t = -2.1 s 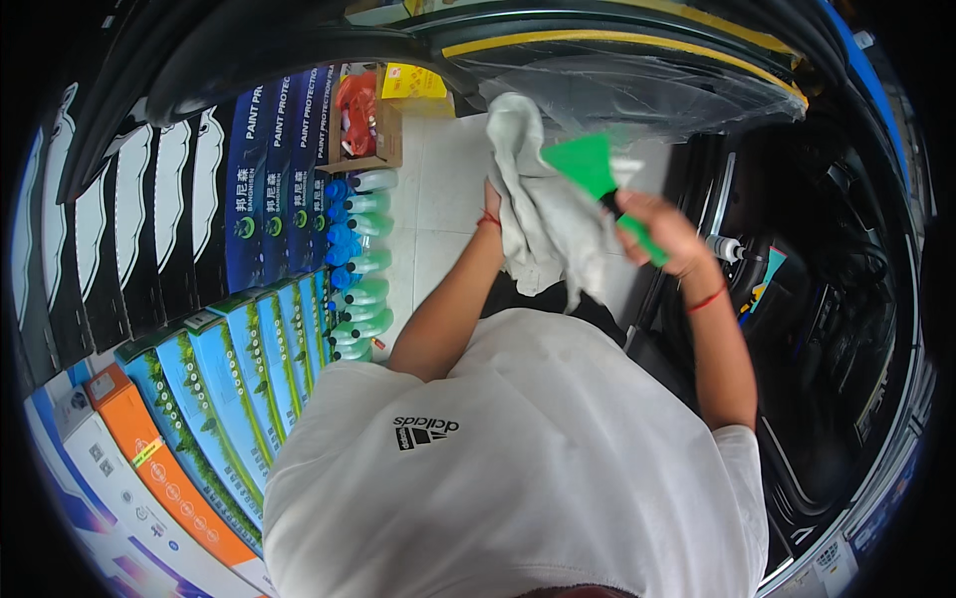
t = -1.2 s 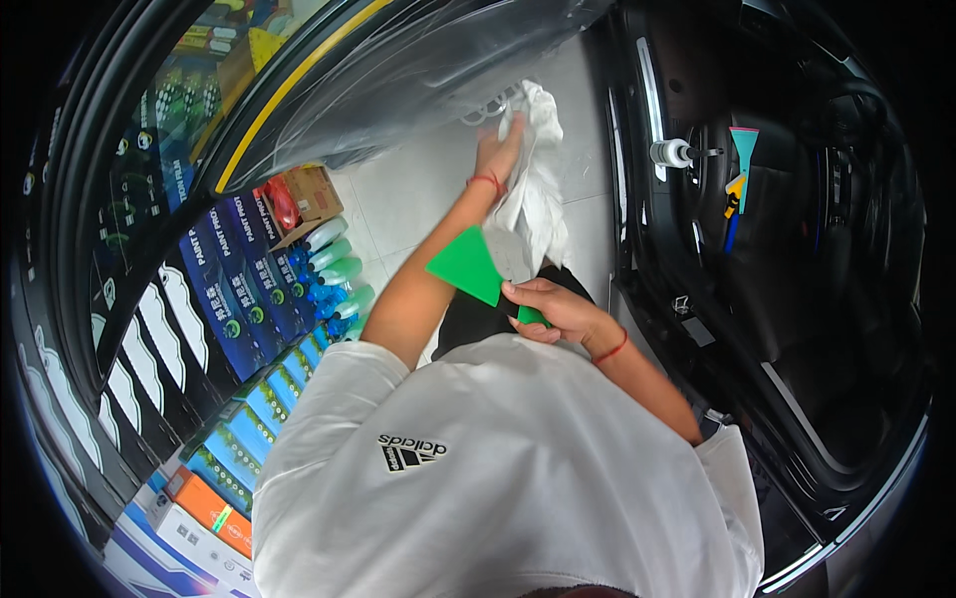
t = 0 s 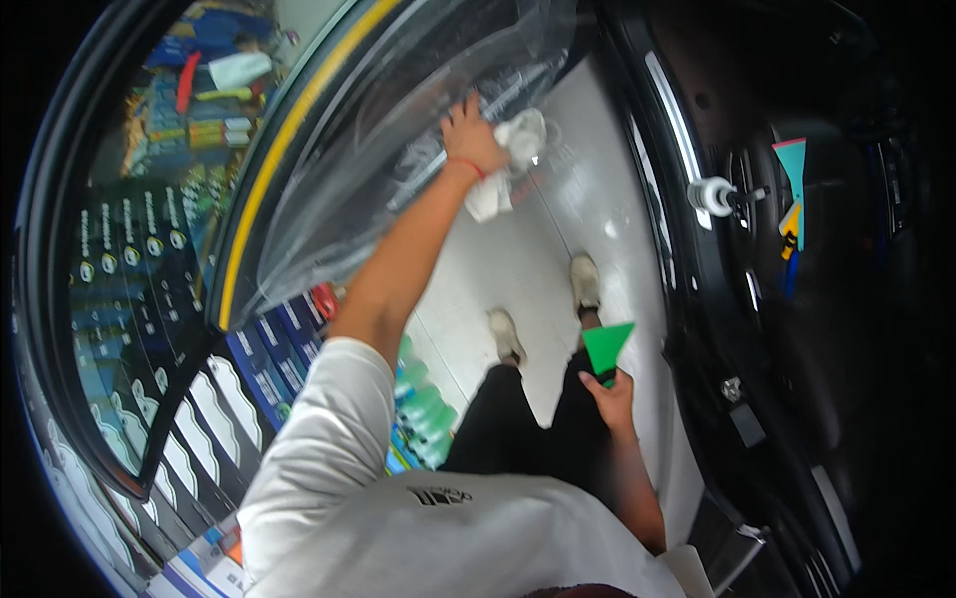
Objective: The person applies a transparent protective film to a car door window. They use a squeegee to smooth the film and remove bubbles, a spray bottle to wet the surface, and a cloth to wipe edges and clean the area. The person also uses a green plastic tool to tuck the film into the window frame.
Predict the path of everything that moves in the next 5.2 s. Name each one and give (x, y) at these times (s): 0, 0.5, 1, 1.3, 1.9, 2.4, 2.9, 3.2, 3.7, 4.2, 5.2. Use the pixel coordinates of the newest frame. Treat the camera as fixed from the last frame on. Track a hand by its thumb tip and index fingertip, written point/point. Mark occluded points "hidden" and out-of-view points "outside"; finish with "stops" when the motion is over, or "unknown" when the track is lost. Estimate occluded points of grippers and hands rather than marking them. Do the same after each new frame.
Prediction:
green plastic scraper: (605, 353) (579, 343) stops
right hand: (584, 375)/(591, 374) (563, 368)/(571, 372) stops

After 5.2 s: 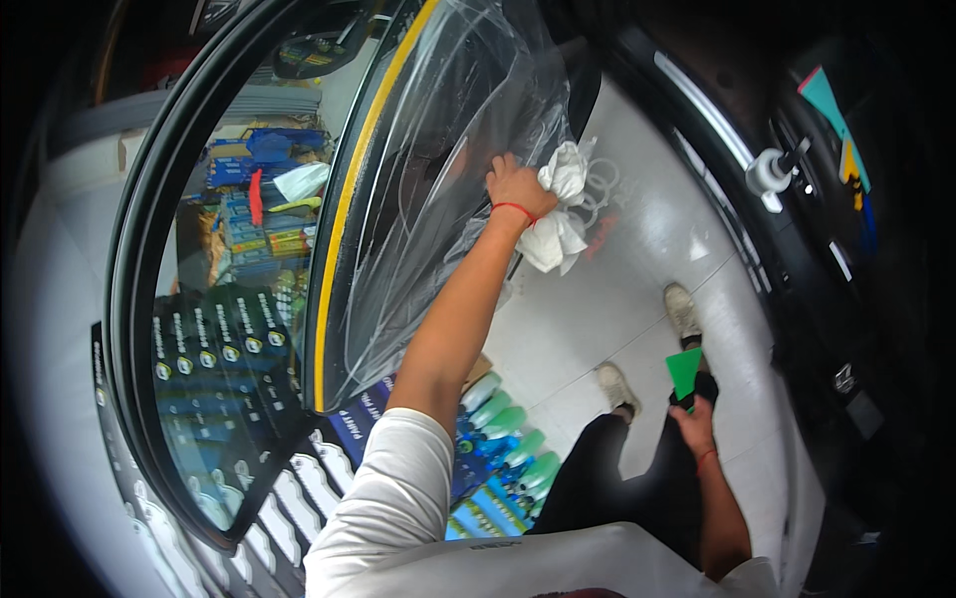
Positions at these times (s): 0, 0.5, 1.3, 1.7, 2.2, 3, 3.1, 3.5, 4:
white cloth: (557, 209) (549, 209) (552, 208) (553, 209) (554, 208) (554, 207) (554, 207) (555, 208) (587, 245)
green plastic scraper: (684, 375) (679, 380) (678, 379) (678, 378) (678, 378) (678, 379) (679, 378) (680, 380) (711, 304)
left hand: (543, 196)/(531, 179) (543, 198)/(529, 176) (542, 199)/(528, 175) (543, 198)/(528, 175) (544, 198)/(528, 173) (545, 195)/(531, 172) (545, 196)/(531, 172) (546, 197)/(531, 175) (572, 255)/(562, 229)
right hand: (672, 408)/(682, 411) (667, 414)/(677, 416) (667, 411)/(678, 415) (667, 411)/(678, 414) (668, 411)/(679, 414) (668, 411)/(679, 414) (668, 411)/(679, 414) (669, 411)/(680, 414) (700, 339)/(705, 318)

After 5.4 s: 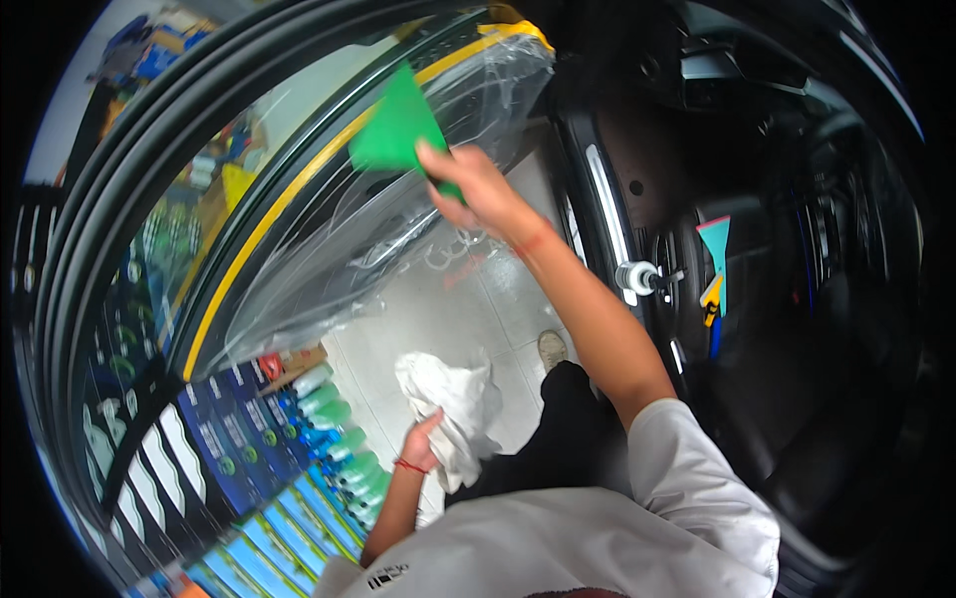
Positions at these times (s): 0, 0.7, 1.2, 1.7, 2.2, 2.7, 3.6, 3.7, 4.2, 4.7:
white cloth: (453, 410) (542, 316) (463, 391) (555, 471) (491, 449) (469, 456) (477, 456) (478, 456) (465, 465) (464, 454)
green plastic scraper: (406, 138) (554, 221) (533, 250) (513, 277) (516, 276) (500, 283) (487, 291) (487, 291) (479, 293) (488, 296)
left hand: (436, 408)/(452, 399) (519, 346)/(520, 332) (457, 405)/(445, 406) (512, 448)/(517, 464) (498, 459)/(505, 478) (493, 465)/(500, 486) (497, 477)/(502, 497) (501, 478)/(504, 498) (472, 481)/(474, 494) (478, 468)/(483, 481)
right hand: (433, 151)/(447, 192) (563, 234)/(575, 266) (530, 255)/(525, 243) (538, 261)/(541, 260) (539, 262)/(546, 260) (522, 267)/(530, 270) (515, 274)/(517, 275) (512, 274)/(518, 274) (497, 279)/(515, 281) (516, 280)/(533, 281)

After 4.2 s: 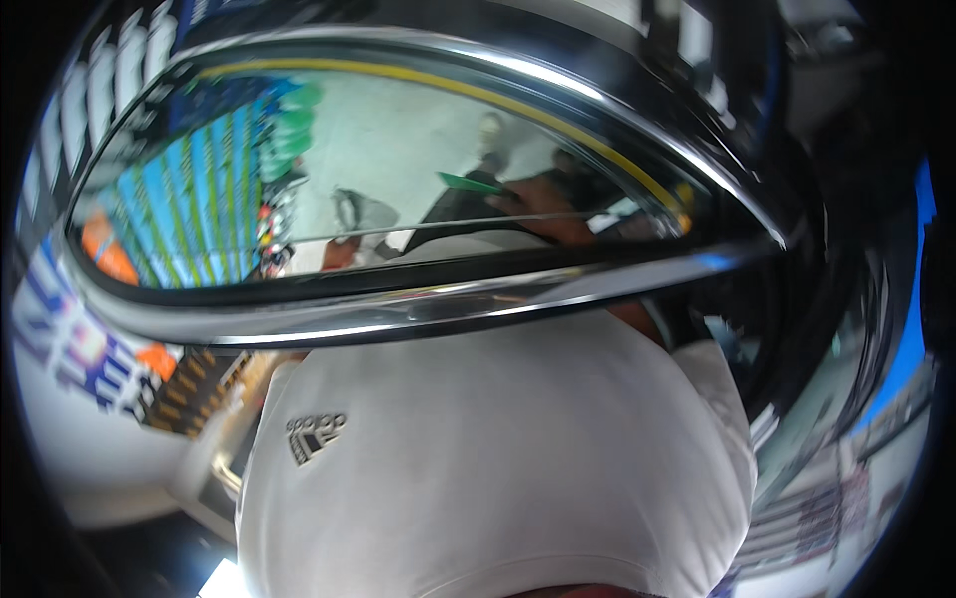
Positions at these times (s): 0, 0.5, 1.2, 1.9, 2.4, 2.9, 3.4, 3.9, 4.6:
white cloth: (363, 220) (369, 215) (390, 240) (380, 197) (370, 161) (411, 207) (397, 183) (236, 90) (216, 25)
green plastic scraper: (475, 185) (479, 189) (488, 196) (477, 187) (436, 191) (419, 226) (495, 196) (519, 218) (333, 318)
black car door: (448, 120) (448, 120) (448, 120) (448, 120) (448, 120) (448, 120) (448, 120) (448, 120) outside
left hand: (357, 237)/(350, 241) (368, 235)/(362, 240) (392, 242)/(387, 254) (381, 221)/(380, 230) (361, 159)/(363, 156) (395, 206)/(406, 198) (389, 172)/(388, 171) (214, 80)/(197, 58) (199, 7)/outside
right hand: (491, 199)/(501, 203) (501, 208)/(511, 212) (513, 209)/(524, 206) (494, 201)/(498, 199) (443, 213)/(449, 212) (415, 241)/(412, 241) (482, 218)/(477, 214) (493, 228)/(494, 228) (316, 302)/(312, 299)

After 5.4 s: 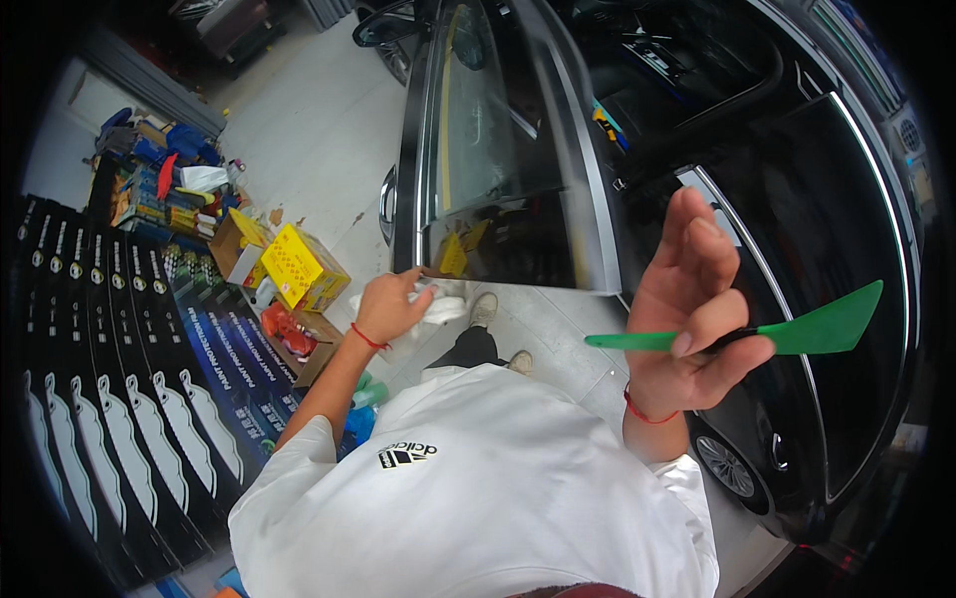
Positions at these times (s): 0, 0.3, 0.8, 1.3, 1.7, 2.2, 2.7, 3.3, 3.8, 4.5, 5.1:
white cloth: (438, 308) (506, 306) (388, 309) (378, 325) (383, 311) (399, 310) (406, 312) (411, 315) (428, 198) (437, 153) (426, 154)
green plastic scraper: (777, 332) (832, 253) (850, 250) (850, 256) (852, 268) (859, 292) (850, 258) (670, 277) (606, 314) (599, 366) (594, 349)
black car door: (478, 149) (550, 149) (569, 151) (558, 121) (545, 111) (530, 101) (551, 127) (331, 131) stops
left hand: (431, 292)/(423, 271) (499, 295)/(496, 269) (400, 285)/(384, 296) (390, 324)/(374, 325) (394, 313)/(383, 314) (400, 309)/(392, 311) (396, 320)/(389, 318) (401, 340)/(395, 330) (413, 205)/(415, 198) (427, 153)/(419, 148) (417, 153)/(412, 149)
right hand: (766, 351)/(674, 345) (849, 255)/(805, 259) (867, 255)/(834, 256) (865, 261)/(832, 259) (866, 271)/(835, 271) (866, 296)/(838, 291) (859, 258)/(829, 259) (592, 281)/(558, 311) (587, 324)/(584, 318) (584, 382)/(580, 379) (572, 363)/(569, 360)

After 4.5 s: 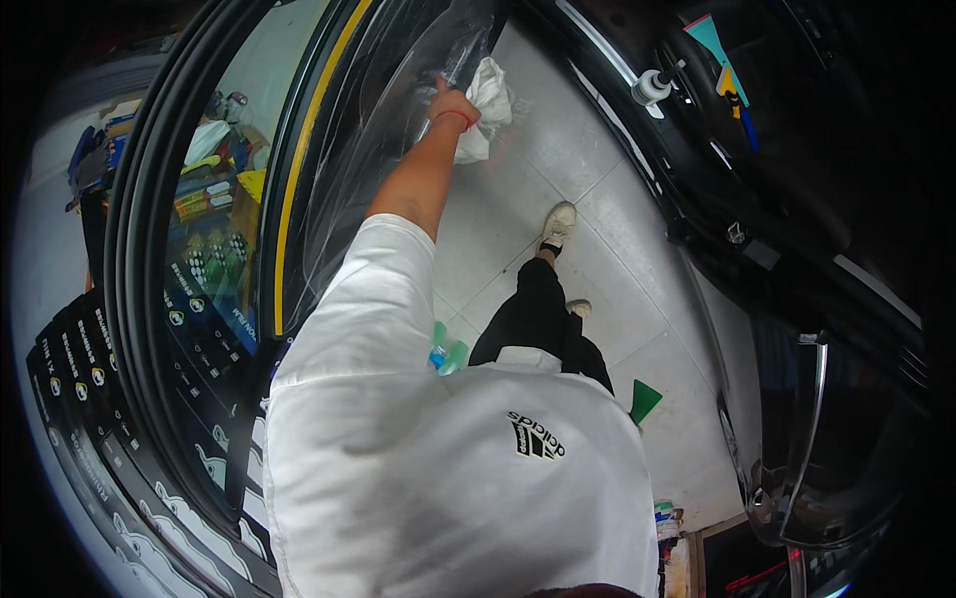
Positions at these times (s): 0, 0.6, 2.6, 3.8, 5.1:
white cloth: (484, 108) (468, 110) (474, 455) (799, 86) outside
green plastic scraper: (644, 402) (643, 398) outside outside outside
black car door: (299, 172) (299, 172) (603, 488) (651, 353) (617, 147)
left hand: (469, 113)/(455, 98) (453, 113)/(446, 100) (493, 474)/(505, 468) (816, 125)/(845, 102) outside
right hand: (625, 416)/(623, 409) (618, 408)/(616, 402) outside outside outside

